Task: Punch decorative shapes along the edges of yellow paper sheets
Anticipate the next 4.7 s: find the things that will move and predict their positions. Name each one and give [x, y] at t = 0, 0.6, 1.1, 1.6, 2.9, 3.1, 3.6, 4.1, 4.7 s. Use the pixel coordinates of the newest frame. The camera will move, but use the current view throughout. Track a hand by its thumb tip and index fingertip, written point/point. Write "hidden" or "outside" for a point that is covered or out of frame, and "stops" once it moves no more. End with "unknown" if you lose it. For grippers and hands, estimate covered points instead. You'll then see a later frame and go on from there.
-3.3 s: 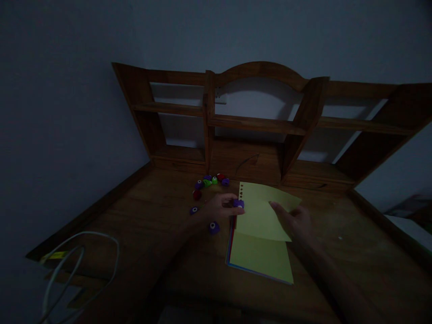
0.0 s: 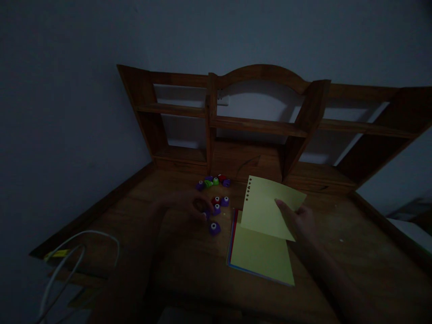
red craft punch: [198, 195] [198, 195] [204, 190] [210, 186] [227, 194] [226, 193] [231, 193] stops
left hand: [205, 220]/[214, 212] [198, 174]/[198, 174] unknown

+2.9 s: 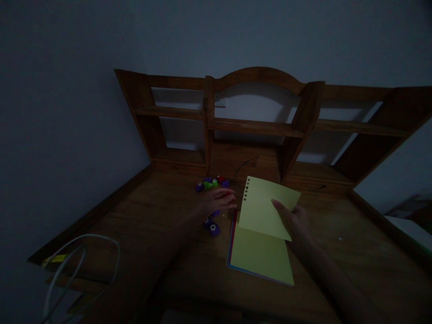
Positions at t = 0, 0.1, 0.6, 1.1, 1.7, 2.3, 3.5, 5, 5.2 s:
red craft punch: [226, 195] [225, 194] [231, 195] [231, 197] [232, 198] [234, 199] [237, 204] [235, 200] [230, 195]
left hand: [234, 197]/[235, 194] [233, 196]/[232, 191] [237, 202]/[236, 194] [236, 199]/[236, 195] [237, 199]/[238, 196] [238, 203]/[240, 199] [243, 209]/[242, 202] [242, 203]/[240, 200] [238, 196]/[237, 197]

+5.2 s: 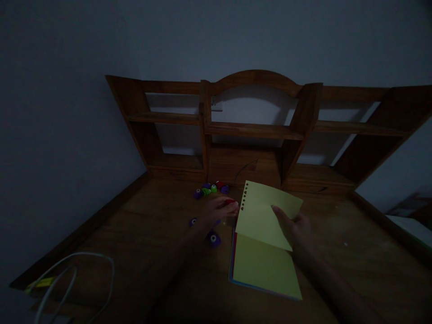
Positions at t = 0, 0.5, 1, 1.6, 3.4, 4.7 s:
yellow paper sheet with punched edge: [268, 215] [270, 214] [277, 213] [269, 219] [271, 208] [264, 214]
red craft punch: [230, 203] [228, 205] [224, 229] stops
purple craft punch: [198, 193] [198, 193] [198, 193] [198, 193] [196, 182] [229, 203]
left hand: [239, 204]/[238, 205] [236, 211]/[234, 206] [226, 241]/[231, 228] [242, 215]/[240, 218] [201, 182]/[199, 181] [230, 203]/[232, 204]
right hand: [276, 209]/[274, 215] [278, 208]/[276, 215] [286, 206]/[282, 213] [277, 210]/[277, 219] [280, 209]/[277, 212] [274, 212]/[277, 223]

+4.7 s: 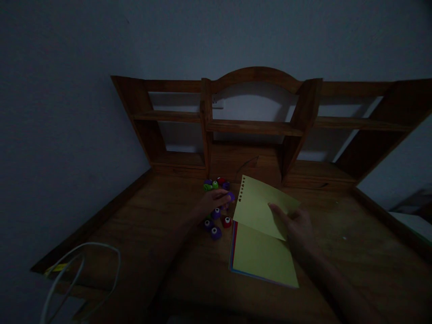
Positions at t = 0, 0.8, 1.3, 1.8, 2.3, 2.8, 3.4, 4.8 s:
purple craft punch: [229, 197] [232, 202] [233, 203] [235, 207] [236, 208] [238, 208] [238, 210] hidden
left hand: [230, 198]/[233, 199] [235, 206]/[239, 202] [236, 211]/[237, 201] [237, 216]/[238, 205] [239, 216]/[239, 206] [240, 216]/[239, 209] [243, 218]/[242, 212] unknown

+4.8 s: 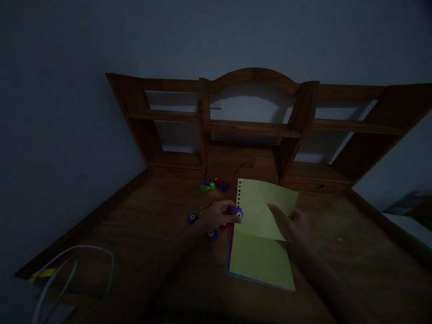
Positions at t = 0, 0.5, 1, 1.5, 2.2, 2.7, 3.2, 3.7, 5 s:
purple craft punch: hidden [234, 209] [224, 201] [218, 195] [220, 211] [221, 214] stops

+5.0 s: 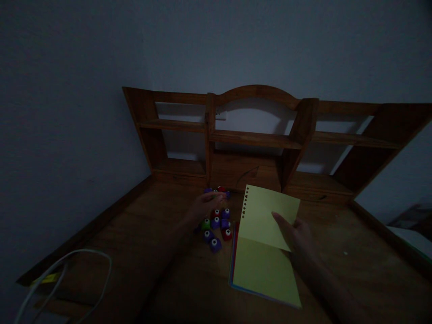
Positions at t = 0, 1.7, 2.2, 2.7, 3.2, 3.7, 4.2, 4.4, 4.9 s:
yellow paper sheet with punched edge: [267, 217] [266, 216] [264, 219] [270, 212] [274, 207] [271, 202] [268, 207] [269, 206] [271, 206]
green craft punch: hidden hidden hidden hidden [234, 194] [227, 196] [232, 199] [233, 200] [237, 207]
right hand: [276, 214]/[273, 219] [276, 215]/[272, 218] [276, 217]/[271, 219] [281, 215]/[275, 215] [280, 217]/[280, 210] [278, 210]/[274, 206] [277, 212]/[271, 215] [278, 212]/[271, 215] [281, 212]/[276, 213]

